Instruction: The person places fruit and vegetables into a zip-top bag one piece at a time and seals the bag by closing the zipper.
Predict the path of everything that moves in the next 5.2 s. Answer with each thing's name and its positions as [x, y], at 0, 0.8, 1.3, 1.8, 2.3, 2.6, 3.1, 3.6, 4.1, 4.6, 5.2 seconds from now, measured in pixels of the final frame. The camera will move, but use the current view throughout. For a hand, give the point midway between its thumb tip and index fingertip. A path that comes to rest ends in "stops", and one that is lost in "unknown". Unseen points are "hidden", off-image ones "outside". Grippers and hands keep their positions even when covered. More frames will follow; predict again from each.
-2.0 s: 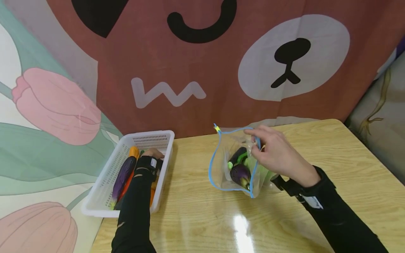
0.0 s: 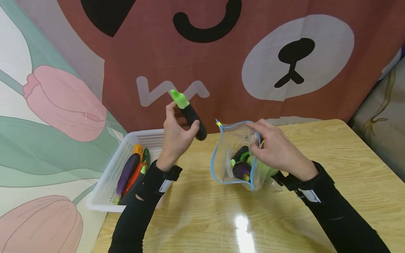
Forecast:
dark eggplant with bright green stem: [189, 115] [240, 146] [246, 155] [253, 154] stops
long purple eggplant: [127, 174] [127, 174] [127, 174] [127, 174] [127, 174] [127, 174] hidden hidden [141, 153] [153, 138] [171, 128]
left hand: [192, 112] [244, 149] [244, 150] [229, 132] [178, 127] [163, 135] [143, 159] [140, 162] [144, 152] [155, 136] [175, 122]

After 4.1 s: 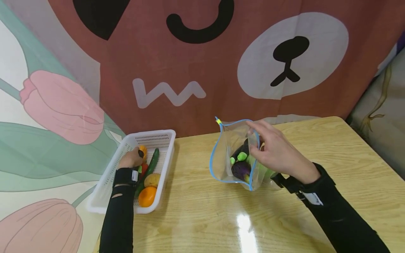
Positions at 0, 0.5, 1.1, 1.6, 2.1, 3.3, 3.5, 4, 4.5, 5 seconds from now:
long purple eggplant: [139, 155] [150, 140] [166, 130] [178, 124] [196, 136] [241, 148] [241, 150] [243, 154] [242, 150] [242, 150]
left hand: [142, 154] [152, 138] [171, 123] [181, 120] [198, 134] [243, 149] [243, 146] [245, 150] [211, 129] [170, 127]

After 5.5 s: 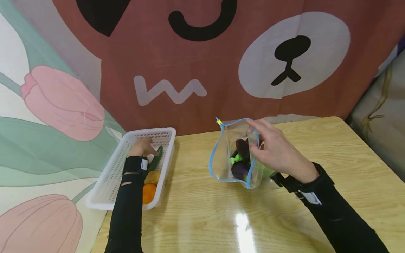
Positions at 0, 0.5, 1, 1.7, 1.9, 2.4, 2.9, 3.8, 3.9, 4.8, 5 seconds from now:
green cucumber: [154, 162] [154, 162] [160, 159] [154, 142] [152, 133] [161, 119] [180, 110] [231, 122] [235, 126] [243, 152] [242, 155]
left hand: [157, 147] [159, 158] [157, 168] [156, 146] [155, 136] [166, 108] [186, 103] [234, 122] [240, 128] [246, 144] [244, 144]

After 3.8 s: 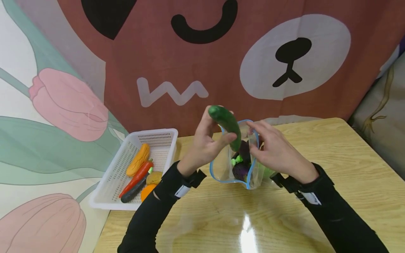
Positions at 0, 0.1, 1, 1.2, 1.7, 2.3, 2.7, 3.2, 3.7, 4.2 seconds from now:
green cucumber: [230, 124] [234, 128] [242, 152] stops
oblong yellow-orange papaya: [139, 160] [139, 160] [139, 160] [139, 160] [139, 160] [139, 160] [139, 160] [144, 149] [147, 153] [150, 155]
left hand: [234, 124] [241, 130] [247, 145] [245, 144] [209, 123] [161, 126] [152, 141] [148, 152] [149, 158] [152, 161]

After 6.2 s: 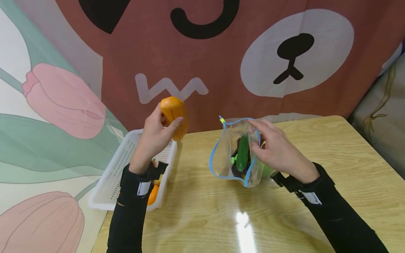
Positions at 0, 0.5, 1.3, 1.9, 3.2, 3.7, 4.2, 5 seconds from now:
oblong yellow-orange papaya: [175, 117] [205, 119] [244, 136] [251, 143] [251, 139] stops
long red chili pepper: [146, 168] [146, 168] [146, 168] [146, 168] [146, 168] [146, 168] [146, 171] [147, 156]
left hand: [181, 112] [210, 117] [247, 139] [254, 145] [209, 120] [160, 140] [153, 162] [153, 154]
right hand: [252, 131] [254, 131] [257, 123] [251, 124] [255, 123] stops

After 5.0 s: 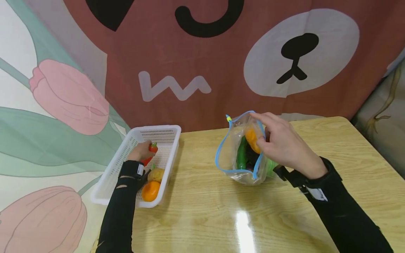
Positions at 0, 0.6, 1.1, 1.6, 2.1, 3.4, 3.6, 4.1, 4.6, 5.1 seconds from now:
long red chili pepper: [150, 154] [167, 127] [180, 119] [227, 138] [250, 152] [272, 163] stops
left hand: [155, 151] [169, 123] [178, 111] [217, 128] [255, 153] [234, 143] [202, 133] [169, 156] [170, 171] [166, 176]

